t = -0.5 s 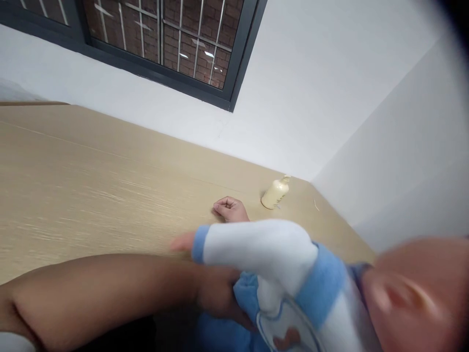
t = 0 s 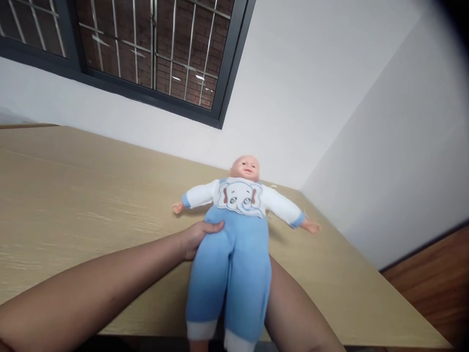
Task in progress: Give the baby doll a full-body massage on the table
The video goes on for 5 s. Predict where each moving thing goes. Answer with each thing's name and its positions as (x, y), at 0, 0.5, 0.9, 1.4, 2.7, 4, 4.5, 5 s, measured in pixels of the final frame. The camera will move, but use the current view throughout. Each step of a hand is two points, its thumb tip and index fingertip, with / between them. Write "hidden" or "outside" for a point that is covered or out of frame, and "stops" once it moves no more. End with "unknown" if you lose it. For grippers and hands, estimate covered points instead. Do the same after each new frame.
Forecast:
baby doll in blue and white outfit: (236, 223) (213, 203) (211, 203) (209, 211) (205, 249) stops
left hand: (225, 223)/(233, 230) (210, 203)/(213, 208) (210, 202)/(207, 199) (196, 190)/(192, 198) (214, 187)/(213, 190) (215, 192)/(214, 190) stops

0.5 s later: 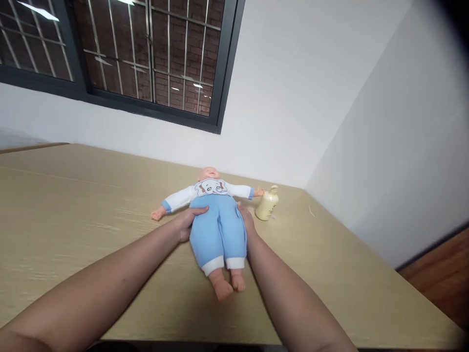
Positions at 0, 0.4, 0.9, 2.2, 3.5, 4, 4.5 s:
baby doll in blue and white outfit: (215, 207) (213, 208) (212, 215) (210, 253) stops
left hand: (211, 208)/(216, 212) (211, 207)/(209, 204) (197, 196)/(195, 204) (215, 191)/(214, 194) (216, 196)/(215, 194) stops
right hand: (236, 202)/(232, 205) (226, 210)/(231, 214) (228, 210)/(230, 213) (221, 196)/(219, 199) unknown

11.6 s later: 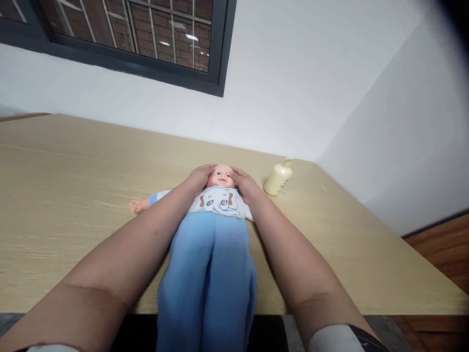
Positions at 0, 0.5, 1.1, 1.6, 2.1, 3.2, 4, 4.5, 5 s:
left hand: (220, 170)/(221, 168) (223, 185)/(217, 164) (220, 179)/(215, 162) (223, 177)/(216, 163) (222, 183)/(217, 163) (223, 183)/(218, 164) (224, 182)/(218, 164) (225, 184)/(220, 164) (220, 170)/(220, 165)
right hand: (228, 173)/(227, 168) (222, 185)/(231, 164) (225, 180)/(231, 163) (226, 178)/(232, 164) (224, 182)/(232, 163) (223, 185)/(230, 164) (223, 182)/(235, 165) (223, 184)/(232, 162) (231, 174)/(235, 164)

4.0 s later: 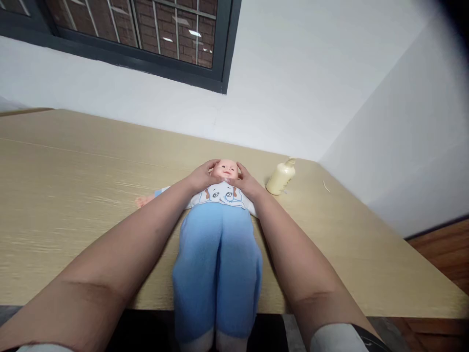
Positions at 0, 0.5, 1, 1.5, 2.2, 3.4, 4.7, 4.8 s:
left hand: (226, 180)/(221, 162) (228, 181)/(223, 161) (223, 168)/(223, 162) (227, 181)/(222, 162) (224, 174)/(220, 161) (222, 170)/(222, 164) (219, 162)/(222, 162) (219, 162)/(222, 164)
right hand: (226, 179)/(238, 163) (226, 181)/(234, 160) (234, 172)/(237, 162) (225, 181)/(236, 161) (235, 173)/(232, 163) (234, 172)/(232, 163) unknown

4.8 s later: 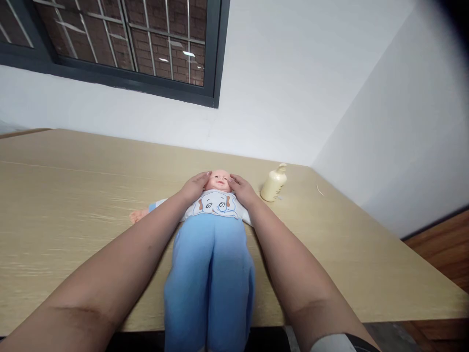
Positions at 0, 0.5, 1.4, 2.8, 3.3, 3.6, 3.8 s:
left hand: (213, 173)/(216, 175) (231, 151)/(234, 159) (238, 149)/(247, 154) (187, 140)/(209, 146) (186, 139)/(209, 147) unknown
right hand: (229, 179)/(229, 175) (282, 160)/(278, 148) (269, 161)/(276, 148) (181, 203)/(186, 163) (195, 195)/(199, 167) (180, 209)/(190, 180) (182, 203)/(193, 162)

